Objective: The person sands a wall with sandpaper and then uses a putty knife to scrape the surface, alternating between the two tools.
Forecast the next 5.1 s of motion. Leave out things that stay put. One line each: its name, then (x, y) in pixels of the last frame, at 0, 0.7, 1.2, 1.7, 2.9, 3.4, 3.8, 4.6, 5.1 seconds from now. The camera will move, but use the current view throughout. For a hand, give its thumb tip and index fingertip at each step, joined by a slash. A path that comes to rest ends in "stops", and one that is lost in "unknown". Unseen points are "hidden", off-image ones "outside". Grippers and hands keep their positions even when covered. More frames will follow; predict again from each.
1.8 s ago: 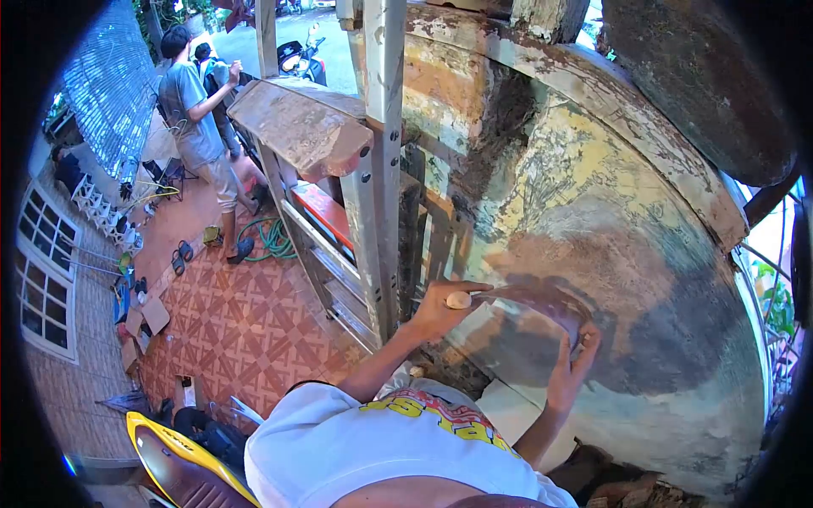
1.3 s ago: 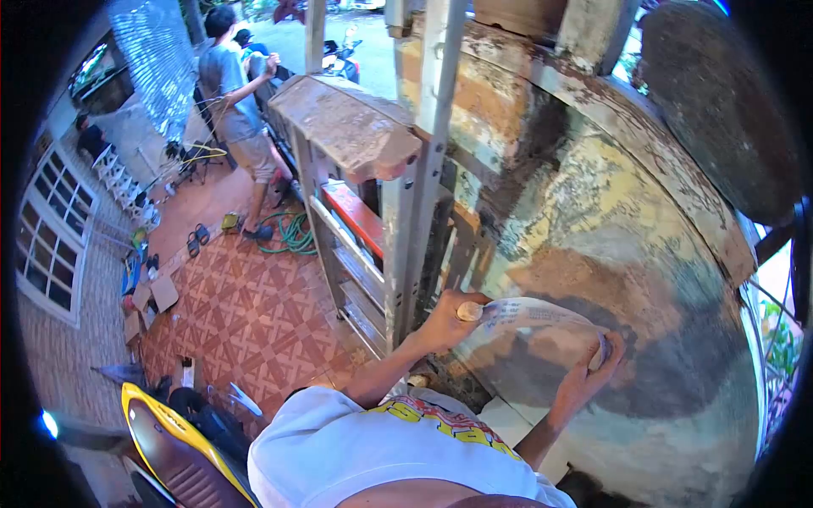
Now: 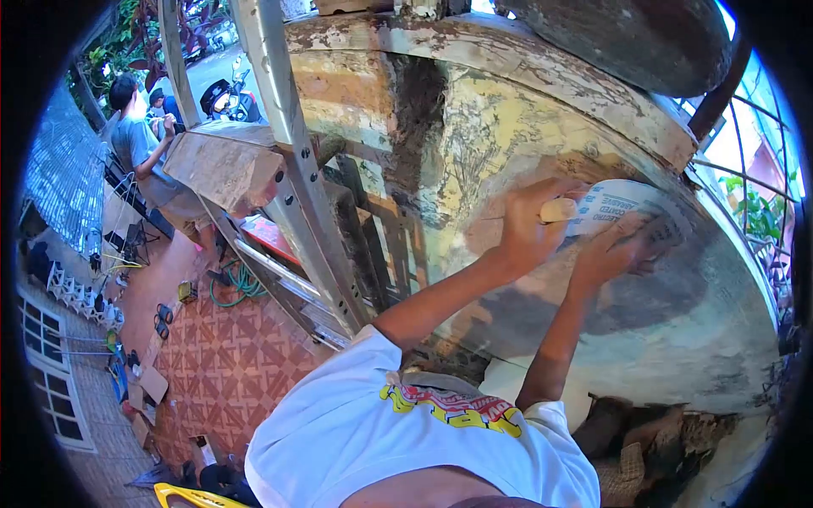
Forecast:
sheet of sandpaper: (622, 210) (620, 185) (592, 167) (597, 158) (474, 120) (592, 190) (505, 142) (473, 130) (611, 189)
putty knife with wooden handle: (556, 212) (568, 192) (531, 169) (518, 188) (381, 158) (518, 197) (418, 191) (383, 177) (537, 207)
left hand: (579, 197)/(579, 186) (570, 186)/(574, 170) (535, 171)/(540, 148) (527, 160)/(524, 149) (400, 141)/(402, 140) (530, 186)/(532, 171) (438, 164)/(438, 163) (404, 163)/(404, 157) (554, 192)/(552, 172)
right hand: (628, 210)/(661, 218) (615, 187)/(634, 195) (573, 154)/(634, 173) (574, 162)/(647, 181) (471, 120)/(545, 114) (586, 179)/(644, 194) (495, 150)/(573, 139) (442, 129)/(539, 119) (602, 179)/(667, 222)

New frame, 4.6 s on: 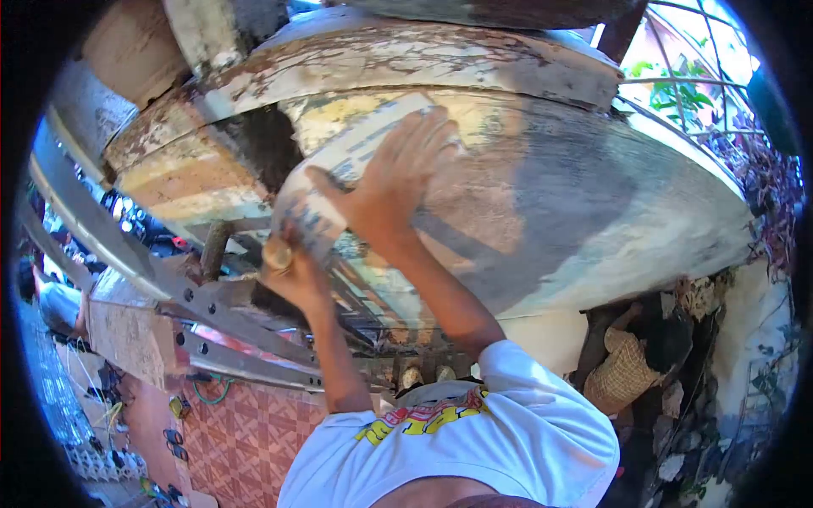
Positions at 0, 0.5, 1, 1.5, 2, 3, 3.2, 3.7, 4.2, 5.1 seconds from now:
sheet of sandpaper: (346, 159) (530, 158) (385, 152) (482, 174) (499, 223) (467, 186) (583, 208) (525, 199) (488, 140) (506, 169)
putty knife with wooden handle: (278, 255) (453, 223) (346, 274) (428, 306) (444, 344) (391, 340) (389, 351) (375, 360) (377, 354) (363, 341)
left hand: (291, 230)/(290, 221) (465, 196)/(455, 174) (349, 235)/(335, 218) (427, 262)/(412, 241) (449, 316)/(447, 287) (405, 326)/(406, 320) (403, 337)/(404, 332) (392, 348)/(388, 341) (394, 336)/(391, 330) (378, 329)/(376, 322)
right hand: (312, 176)/(415, 113) (515, 147)/(603, 161) (397, 170)/(506, 122) (497, 213)/(532, 197) (491, 219)/(505, 196) (424, 180)/(435, 142) (530, 176)/(559, 148) (475, 156)/(514, 130) (478, 167)/(490, 121) (456, 160)/(479, 115)

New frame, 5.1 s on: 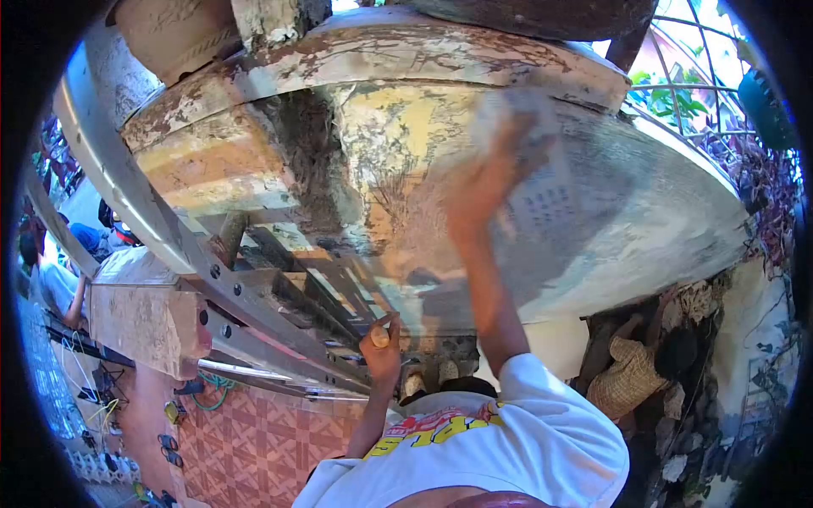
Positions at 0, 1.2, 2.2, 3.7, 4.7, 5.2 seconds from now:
sheet of sandpaper: (531, 163) (551, 155) (611, 163) (596, 168) (469, 138) (446, 234)
putty knife with wooden handle: (380, 338) (367, 354) (387, 346) (386, 334) (391, 329) (380, 340)
left hand: (395, 325)/(393, 319) (382, 337)/(380, 332) (405, 331)/(403, 328) (406, 321)/(405, 318) (410, 313)/(407, 310) (397, 325)/(395, 326)
right hand: (484, 154)/(509, 112) (469, 141)/(500, 100) (526, 168)/(540, 126) (549, 177)/(564, 142) (478, 172)/(485, 127) (433, 272)/(432, 257)

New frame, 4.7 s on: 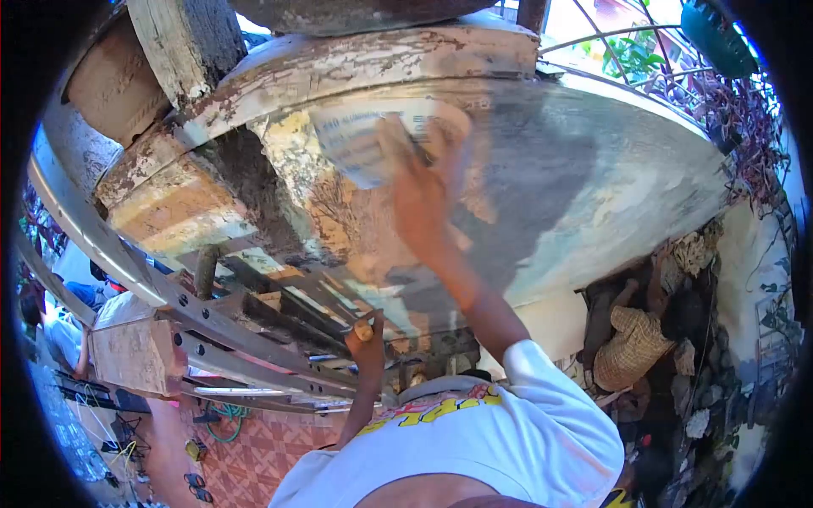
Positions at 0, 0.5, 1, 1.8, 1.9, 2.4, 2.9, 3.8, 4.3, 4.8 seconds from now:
sheet of sandpaper: (387, 137) (394, 233) (425, 320) (481, 313) (488, 313) (502, 327) (511, 328) (495, 320) (473, 324) (456, 322)
putty knife with wooden handle: (363, 331) (358, 344) (413, 361) (460, 341) (464, 340) (476, 351) (479, 352) (460, 347) (447, 355) (432, 362)
left hand: (378, 314)/(376, 312) (372, 327)/(371, 329) (436, 362)/(408, 333) (485, 349)/(461, 308) (494, 351)/(469, 310) (504, 367)/(485, 320) (506, 368)/(486, 313) (489, 362)/(461, 321) (473, 362)/(441, 328) (462, 358)/(429, 334)
right hand: (405, 167)/(398, 124) (388, 271)/(385, 257) (436, 331)/(427, 328) (490, 331)/(482, 315) (496, 335)/(488, 316) (491, 351)/(493, 335) (498, 347)/(497, 322) (503, 322)/(494, 304) (501, 311)/(472, 300) (482, 309)/(456, 297)

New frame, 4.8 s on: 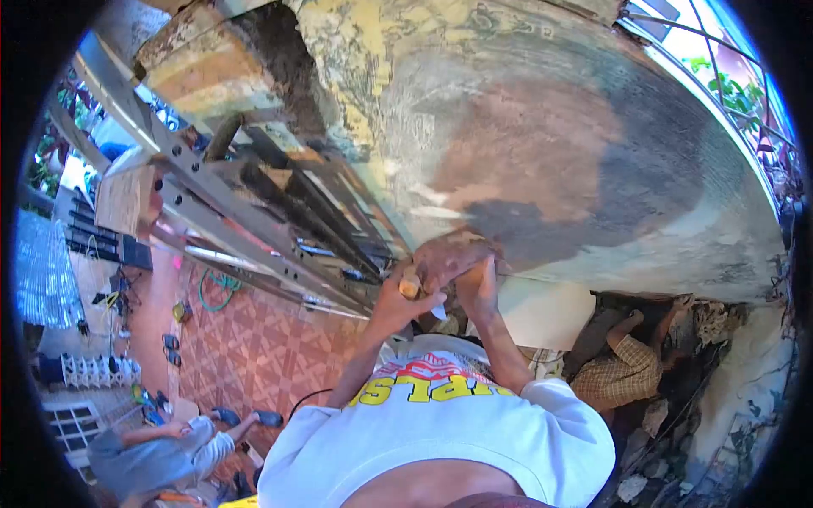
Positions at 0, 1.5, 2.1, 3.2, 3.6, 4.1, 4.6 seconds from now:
sheet of sandpaper: (451, 259) (399, 248) (393, 251) (398, 249) (404, 250) (398, 245) (398, 239)
putty knife with wooden handle: (410, 290) (366, 277) (349, 281) (360, 286) (365, 284) (362, 278) (357, 274)
left hand: (441, 298)/(420, 260) (377, 239)/(377, 248) (364, 247)/(364, 249) (373, 250)/(372, 244) (378, 247)/(377, 242) (372, 242)/(374, 241) (371, 237)/(369, 239)
right hand: (483, 257)/(463, 235) (429, 265)/(442, 229) (399, 268)/(419, 244) (407, 265)/(408, 255) (412, 264)/(413, 260) (386, 270)/(389, 261) (391, 268)/(417, 241)

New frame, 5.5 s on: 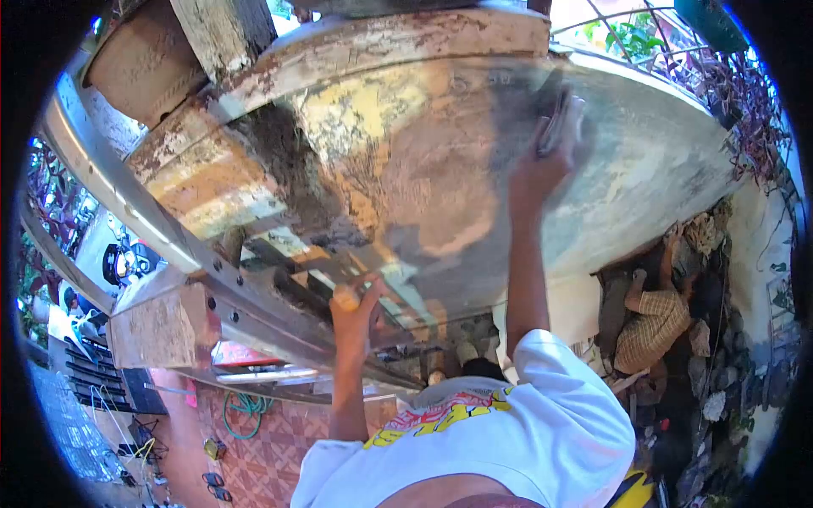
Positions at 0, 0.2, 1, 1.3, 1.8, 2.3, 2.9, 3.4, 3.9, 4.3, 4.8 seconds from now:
sheet of sandpaper: (559, 127) (415, 127) (483, 112) (474, 110) (428, 128) (518, 115) (483, 116) (445, 112) (513, 111) (508, 104) (469, 114)
putty knife with wooden handle: (348, 302) (345, 303) (353, 300) (354, 302) (389, 252) (414, 252) (413, 258) (408, 252) (403, 250) stops
left hand: (377, 282)/(372, 277) (360, 275)/(356, 274) (370, 280)/(368, 282) (373, 283)/(370, 285) (407, 230)/(406, 235) (434, 247)/(428, 254) (437, 246)/(432, 250) (433, 240)/(426, 246) stops
right hand: (551, 125)/(579, 107) (399, 142)/(392, 102) (463, 132)/(460, 92) (435, 130)/(425, 95) (437, 132)/(432, 94) (461, 132)/(471, 95) (461, 138)/(463, 102) (439, 137)/(448, 86) (457, 121)/(468, 85) (427, 121)/(434, 76) (432, 131)/(446, 92)

